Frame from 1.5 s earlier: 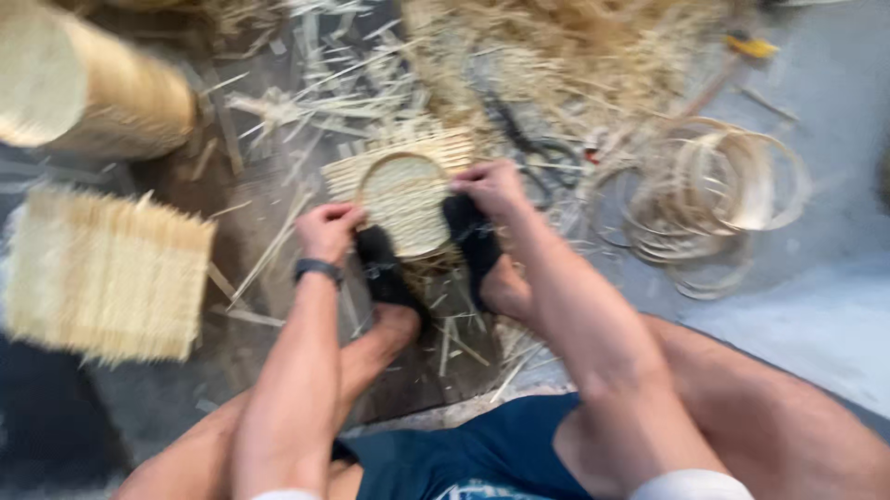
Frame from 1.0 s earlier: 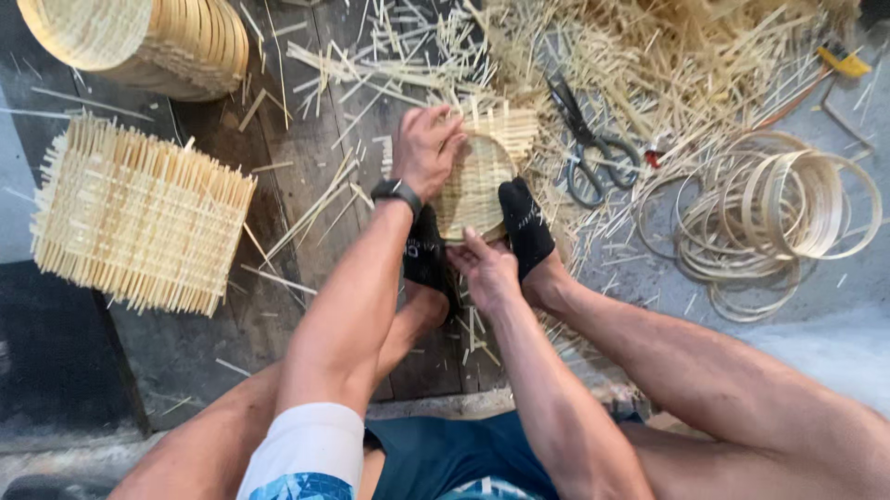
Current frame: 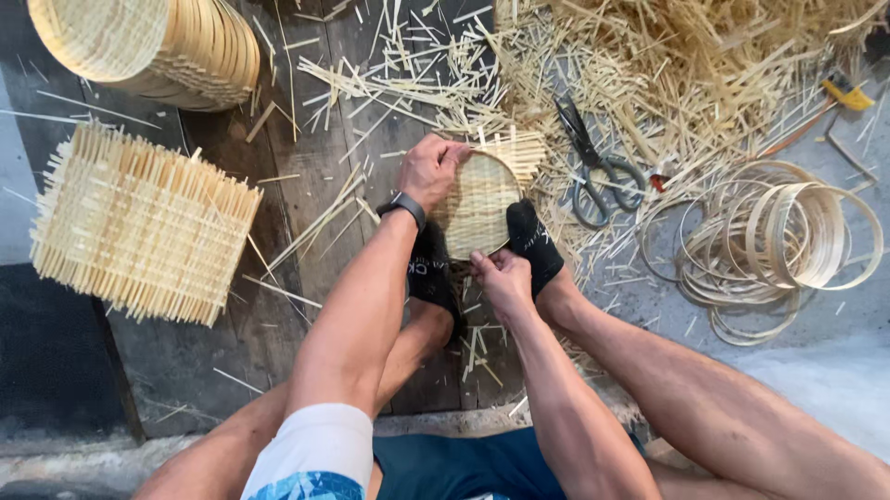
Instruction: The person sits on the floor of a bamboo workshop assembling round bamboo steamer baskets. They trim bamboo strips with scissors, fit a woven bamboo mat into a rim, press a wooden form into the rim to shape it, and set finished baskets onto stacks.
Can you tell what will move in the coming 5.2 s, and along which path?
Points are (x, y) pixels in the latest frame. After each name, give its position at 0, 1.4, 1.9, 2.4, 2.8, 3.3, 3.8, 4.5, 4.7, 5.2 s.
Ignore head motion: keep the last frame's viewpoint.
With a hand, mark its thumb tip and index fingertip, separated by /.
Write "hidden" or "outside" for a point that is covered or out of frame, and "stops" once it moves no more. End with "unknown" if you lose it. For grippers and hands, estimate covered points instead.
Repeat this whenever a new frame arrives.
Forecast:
large grey-handled scissors: (592, 162) (588, 159) (585, 185) (546, 254) (563, 211) (553, 190) (534, 187) (531, 183) (530, 184) (543, 186)
round wooden form with block handle: hidden (452, 209) (468, 193) (460, 199) (461, 199) (475, 201) (473, 214) (466, 211) stops
woven bamboo mat: (477, 197) (455, 214) (468, 200) (461, 204) (462, 202) (473, 204) (469, 215) (464, 211) stops
bamboo rim hoop: (473, 204) (452, 209) (466, 194) (459, 198) (461, 198) (472, 199) (470, 211) (466, 209) stops
left hand: (463, 146)/(463, 146) (464, 267)/(464, 234) (492, 228)/(458, 164) (489, 222)/(444, 177) (487, 218)/(431, 174) (490, 231)/(457, 167) (471, 240)/(479, 173) (488, 238)/(471, 171) (488, 242)/(461, 174) (491, 241)/(450, 176)
right hand: (473, 249)/(474, 260) (584, 213)/(604, 195) (594, 224)/(592, 222) (521, 248)/(525, 248) (552, 233)/(589, 229) (560, 210)/(586, 184) (553, 202)/(571, 182) (549, 203)/(576, 178) (560, 194)/(570, 176) (568, 190)/(579, 180)

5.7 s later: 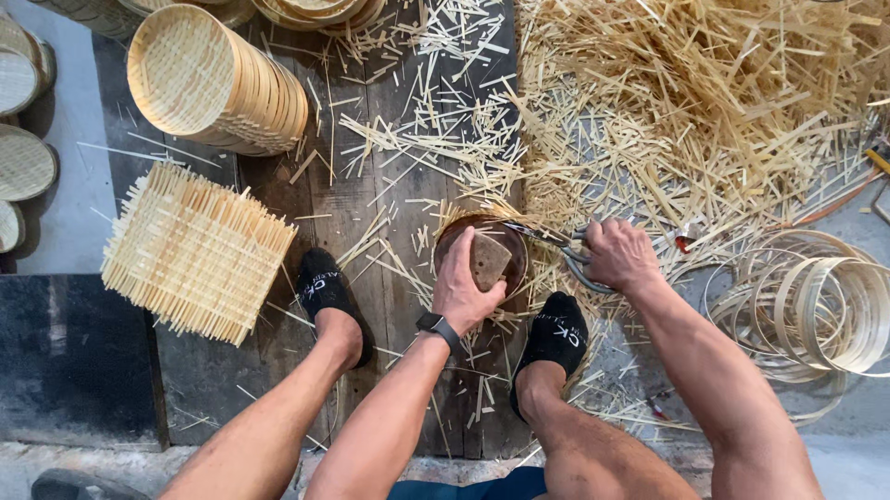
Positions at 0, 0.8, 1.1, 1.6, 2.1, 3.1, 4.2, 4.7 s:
large grey-handled scissors: (559, 240) (562, 243) (549, 244) (558, 250) (642, 195) (642, 203) stops
round wooden form with block handle: (483, 258) (486, 262) (487, 265) (484, 266) (482, 262) (489, 278) (503, 266) (531, 273)
bamboo rim hoop: (481, 257) (484, 262) (486, 264) (482, 265) (480, 260) (489, 274) (485, 251) (473, 251)
left hand: (500, 282)/(464, 224) (486, 292)/(489, 233) (484, 296)/(499, 240) (501, 300)/(503, 249) (510, 289)/(474, 239) (447, 258)/(440, 257) (468, 283)/(461, 264) (449, 228)/(458, 225)
right hand: (581, 250)/(599, 233) (591, 254)/(600, 238) (563, 251)/(590, 233) (571, 251)/(587, 232) (628, 227)/(669, 220) (532, 284)/(538, 278) (537, 272)/(536, 262) (553, 279)/(535, 252)

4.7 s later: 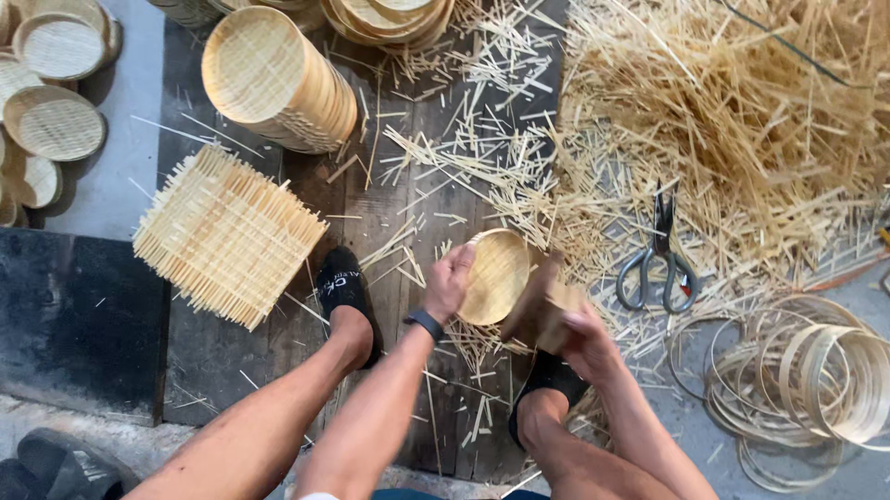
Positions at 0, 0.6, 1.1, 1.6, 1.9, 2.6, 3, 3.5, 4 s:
round wooden form with block handle: (545, 306) (555, 306) (502, 280) (500, 272) (500, 272) hidden hidden hidden hidden
woven bamboo mat: (228, 235) (228, 235) (228, 235) (224, 216) (199, 188) (497, 284) (499, 295) (511, 305) (511, 305)
bamboo rim hoop: hidden hidden hidden hidden hidden hidden hidden (865, 415) (886, 427)
left hand: (472, 251)/(479, 250) (475, 191)/(485, 219) (451, 259)/(439, 234) (289, 265)/(279, 249) (233, 198)/(229, 203) (452, 280)/(436, 263) (438, 291)/(435, 281) (416, 281)/(384, 254) (417, 252)/(380, 221)
right hand: (568, 314)/(552, 286) (585, 319)/(565, 286) (528, 291)/(523, 288) (556, 292)/(544, 300) (570, 289)/(555, 292) (541, 298)/(545, 281) (557, 301)/(551, 300) (826, 446)/(860, 433) (842, 438)/(854, 431)

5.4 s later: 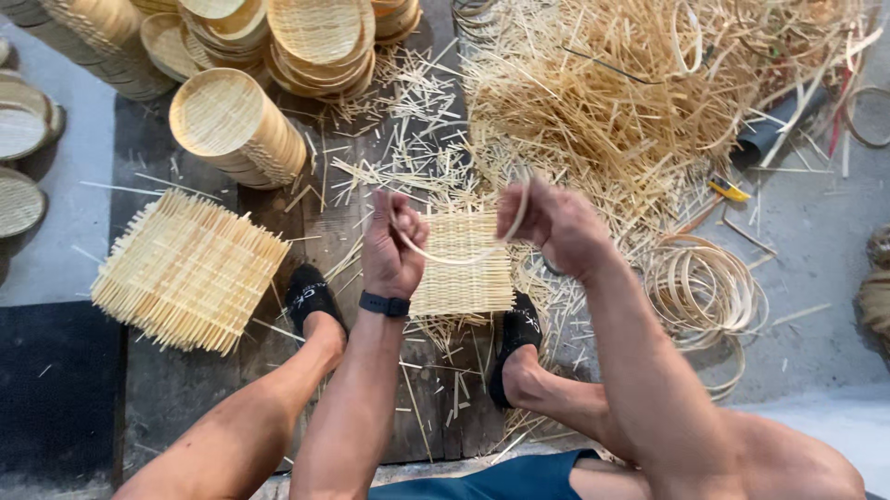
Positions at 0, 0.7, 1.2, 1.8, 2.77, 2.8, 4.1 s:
bamboo rim hoop: (459, 215) (465, 264) (466, 263) (454, 260) (447, 274) stops
left hand: (376, 192)/(402, 203) (407, 218)/(420, 243) (406, 225)/(411, 252) (392, 233)/(400, 258) (406, 274)/(400, 268) stops
right hand: (535, 177)/(507, 197) (511, 202)/(519, 235) (515, 202)/(499, 230) (516, 216)/(509, 243) (485, 263)/(492, 256) stops

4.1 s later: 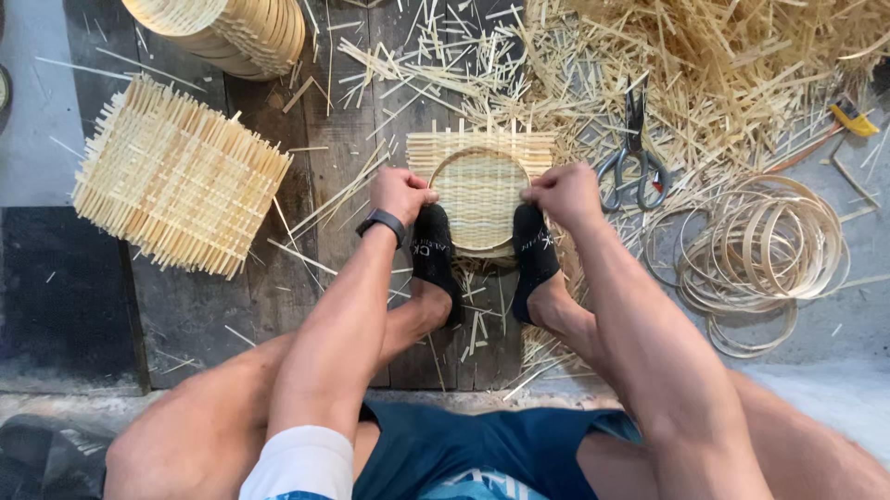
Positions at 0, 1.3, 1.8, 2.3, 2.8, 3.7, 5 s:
large grey-handled scissors: (634, 153) (634, 153) (634, 153) (617, 179) (576, 215) (565, 204) (557, 191)
woven bamboo mat: (480, 187) (485, 202) (488, 203) (489, 185) stops
left hand: (434, 193)/(424, 187) (489, 165)/(480, 153) (458, 248)/(475, 226) (499, 210)/(471, 153) (512, 220)/(470, 161) (520, 219)/(477, 167) (495, 225)/(483, 165)
right hand: (524, 193)/(533, 185) (531, 138)/(520, 144) (639, 188)/(640, 186) (590, 213)/(604, 203) (535, 237)/(547, 245) (575, 227)/(597, 211) (575, 205)/(587, 194)

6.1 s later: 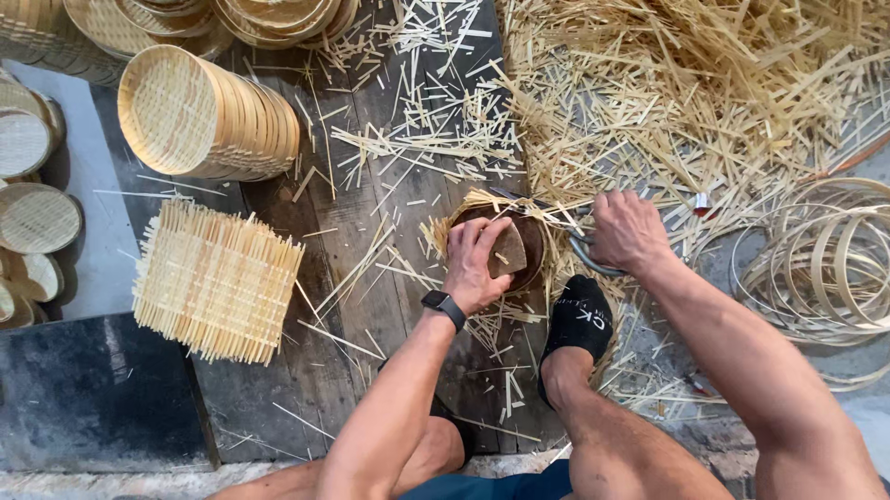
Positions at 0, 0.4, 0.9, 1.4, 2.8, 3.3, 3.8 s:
large grey-handled scissors: (563, 219) (561, 218) (570, 224) (584, 225) (653, 230) (621, 164) (623, 165)
round wooden form with block handle: (501, 247) (503, 247) (502, 248) (499, 248) (491, 241) (497, 257) (511, 265)
bamboo rim hoop: (499, 246) (502, 244) (500, 247) (498, 246) (489, 241) (497, 254) (511, 261)
left hand: (507, 277)/(506, 218) (530, 267)/(502, 216) (507, 288)/(519, 228) (521, 271)/(497, 212) (517, 266)/(474, 211) (474, 205)/(467, 209) (497, 210)/(488, 210)
right hand: (592, 237)/(609, 209) (586, 236)/(607, 198) (597, 232)/(615, 220) (604, 229)/(621, 215) (632, 240)/(651, 235) (609, 212)/(638, 183) (546, 238)/(551, 237)

